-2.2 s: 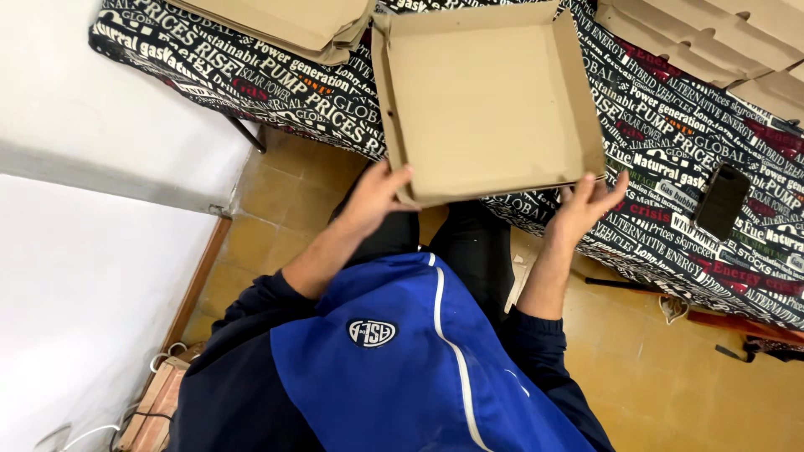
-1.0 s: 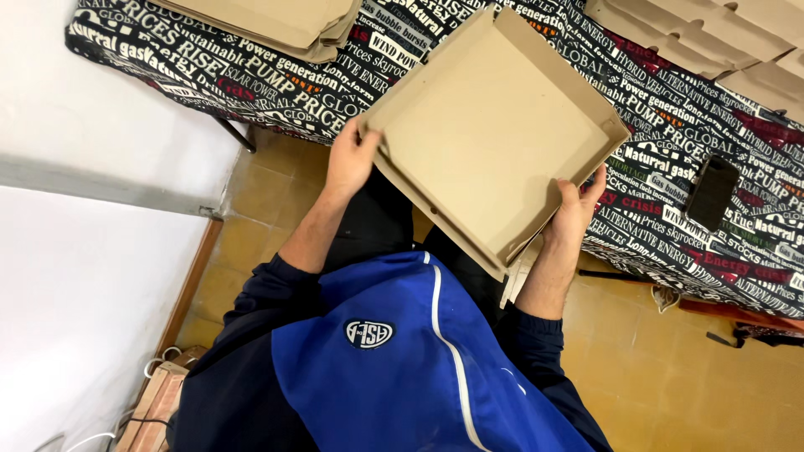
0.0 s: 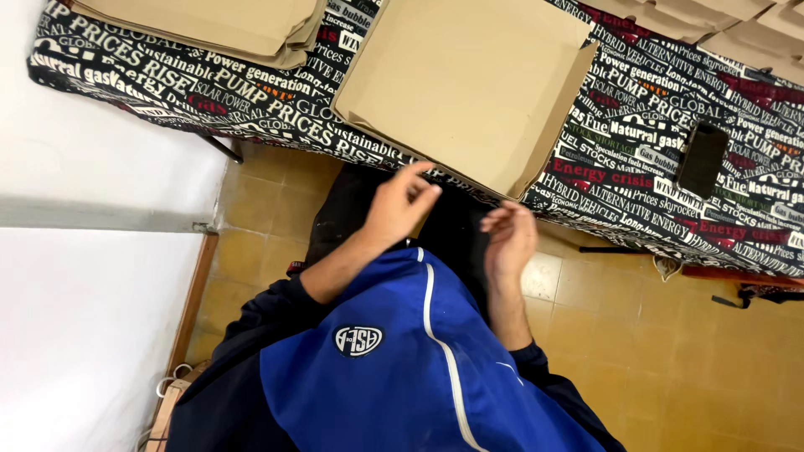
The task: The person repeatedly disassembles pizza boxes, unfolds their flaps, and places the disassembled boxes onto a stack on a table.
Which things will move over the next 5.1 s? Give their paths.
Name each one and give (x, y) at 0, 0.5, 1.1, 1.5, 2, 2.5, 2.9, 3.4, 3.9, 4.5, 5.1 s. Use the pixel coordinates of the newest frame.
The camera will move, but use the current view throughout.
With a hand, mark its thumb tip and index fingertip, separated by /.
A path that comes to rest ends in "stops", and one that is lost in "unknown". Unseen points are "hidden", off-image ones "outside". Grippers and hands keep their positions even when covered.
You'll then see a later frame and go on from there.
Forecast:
brown cardboard pizza box: (465, 78) (461, 80) (479, 94) (473, 99) (470, 101) (472, 131) (470, 143) (344, 44) (245, 9) (225, 9) outside
left hand: (439, 190)/(435, 164) (465, 192)/(466, 183) (403, 191)/(384, 158) (398, 185)/(375, 159) (375, 187)/(387, 164) (400, 156)/(400, 155) (415, 179)/(414, 174) (279, 73)/(266, 40) (226, 18)/(221, 15) (222, 13)/(213, 13) (284, 40)/(260, 11)
right hand: (523, 210)/(507, 202) (538, 171)/(534, 146) (434, 194)/(440, 178) (427, 201)/(439, 169) (448, 201)/(441, 195) (464, 229)/(472, 214) (476, 240)/(508, 215) (484, 227)/(505, 208) (470, 230)/(481, 209) (464, 230)/(468, 212) (484, 221)/(489, 206)

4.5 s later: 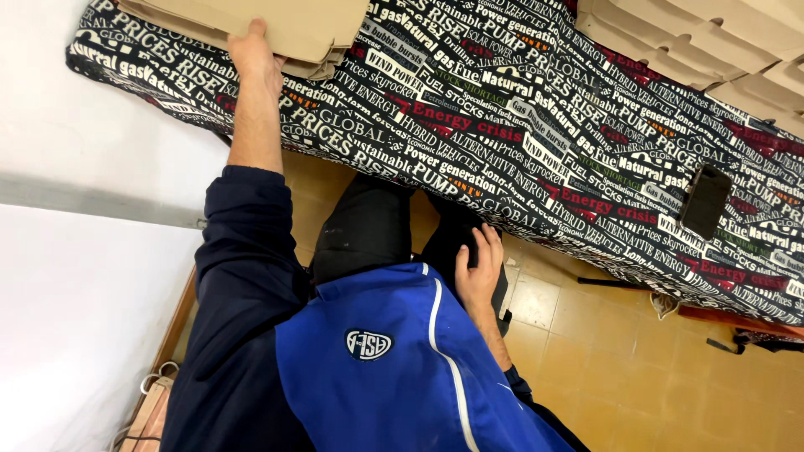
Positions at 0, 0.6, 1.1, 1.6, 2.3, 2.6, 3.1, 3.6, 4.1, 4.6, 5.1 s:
brown cardboard pizza box: (258, 18) (232, 1) outside stops
left hand: (258, 20)/(250, 19) (314, 50)/(295, 22) (363, 95)/(360, 88) (358, 106)/(365, 100) (358, 100)/(362, 96) stops
right hand: (468, 247)/(474, 230) (490, 239)/(495, 225) (597, 126)/(610, 112) (749, 14)/outside outside outside outside outside outside outside outside

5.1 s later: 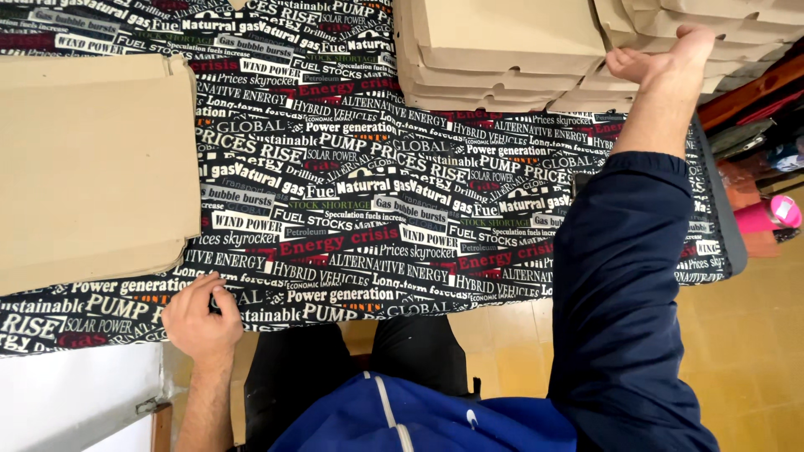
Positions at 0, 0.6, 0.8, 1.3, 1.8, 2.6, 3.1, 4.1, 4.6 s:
stack of closed pizza boxes: (710, 20) (716, 18) (712, 19) (702, 22) (698, 25) (712, 53) (709, 100) (536, 218) (537, 189)
cardboard pizza box lid: hidden hidden hidden hidden hidden hidden outside (561, 150) (567, 129)
left hand: (212, 287)/(221, 281) (212, 288)/(221, 280) (213, 289)/(220, 280) (211, 289)/(219, 280) (210, 290)/(220, 282) (210, 294)/(218, 286) (299, 275)/(306, 269) (418, 244)/(413, 240) (430, 249)/(417, 222)
right hand: (679, 25)/(633, 53) (673, 43)/(634, 52) (667, 36)/(641, 41) (662, 26)/(653, 41) (655, 34)/(648, 34) (618, 83)/(608, 78) (597, 141)/(605, 127) (459, 317)/(475, 296) (443, 280)/(450, 276)

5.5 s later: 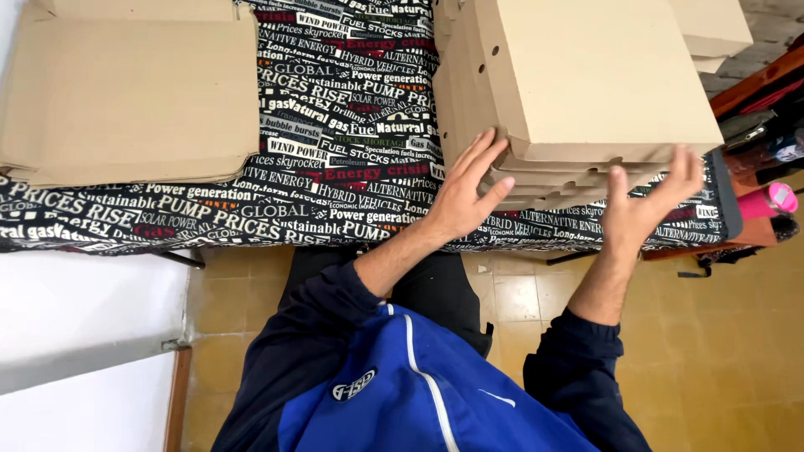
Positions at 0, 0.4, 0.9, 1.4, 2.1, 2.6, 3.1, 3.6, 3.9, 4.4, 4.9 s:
stack of closed pizza boxes: (572, 88) (488, 138) stops
cardboard pizza box lid: (597, 63) (575, 58) (408, 101) (276, 168) (320, 141) (362, 92) (377, 120) (383, 152) (410, 155) (344, 156) (343, 160)
cardboard pizza box base tray: hidden hidden hidden (280, 255) (259, 229) (159, 221) (87, 238) (159, 173) (268, 152) (336, 154) (340, 159)
left hand: (510, 181)/(504, 139) (508, 174)/(475, 120) (335, 203)/(268, 153) (228, 247)/(201, 250) (223, 256)/(201, 241) outside outside outside (139, 209)/(130, 197) (239, 183)/(237, 174) (240, 206)/(246, 188)
right hand: (619, 167)/(683, 144) (608, 169)/(673, 139) (501, 193)/(525, 180) (379, 242)/(379, 212) (445, 201)/(440, 180) (440, 176)/(437, 178) (413, 191)/(413, 196) (418, 227)/(426, 228) (428, 230)/(426, 217) (416, 232)/(425, 214) (416, 232)/(429, 212)

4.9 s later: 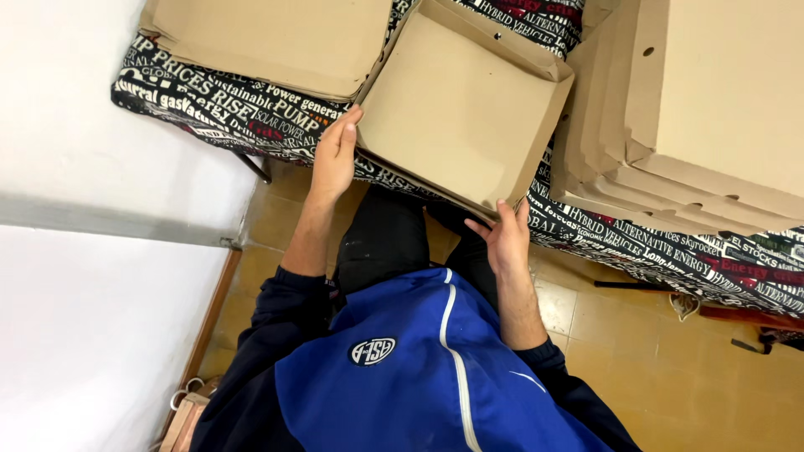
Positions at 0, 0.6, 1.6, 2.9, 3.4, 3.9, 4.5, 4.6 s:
cardboard pizza box lid: (460, 108) (461, 112) (461, 113) (457, 140) (438, 139) (412, 135) (524, 98) (522, 100)
cardboard pizza box base tray: (457, 105) (458, 107) (458, 109) (454, 137) (434, 135) (408, 133) (518, 96) (516, 97)
left hand: (353, 124)/(362, 109) (360, 123)/(354, 93) (338, 125)/(350, 107) (360, 180)/(341, 157) (388, 197)/(366, 179) (343, 171)/(324, 146) (413, 201)/(376, 139) (414, 199)/(381, 139)
right hand: (503, 203)/(520, 187) (506, 201)/(518, 194) (502, 200)/(508, 193) (504, 233)/(523, 215) (472, 242)/(488, 224) (494, 201)/(482, 192) (561, 178)/(547, 150) (562, 180)/(547, 153)

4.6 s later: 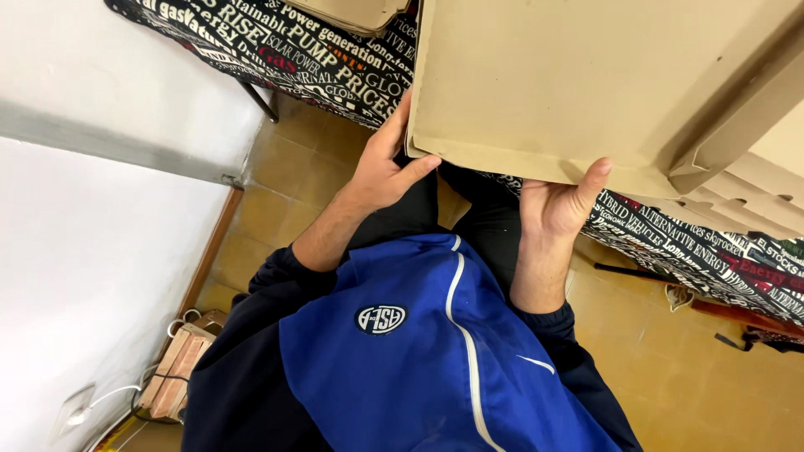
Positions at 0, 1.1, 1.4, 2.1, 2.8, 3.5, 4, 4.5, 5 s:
cardboard pizza box lid: (584, 56) (516, 83) (500, 89) (614, 69) (639, 75) (521, 71) (435, 72) (423, 87) (352, 18)
cardboard pizza box base tray: (578, 53) (503, 78) (494, 84) (614, 65) (639, 72) (522, 68) (436, 68) (424, 85) (352, 18)
left hand: (440, 159)/(413, 85) (359, 87)/(358, 65) (324, 39)/(331, 15) (492, 181)/(449, 123) (481, 185)/(466, 142) (391, 110)/(383, 98) (334, 104)/(329, 92) (323, 97)/(326, 86) outside
right hand: (609, 158)/(597, 124) (643, 241)/(617, 154) (552, 170)/(560, 160) (592, 137)/(610, 130) (615, 156)/(623, 132) (650, 190)/(649, 132) (579, 149)/(586, 131) (553, 151)/(547, 138) (583, 160)/(560, 138)

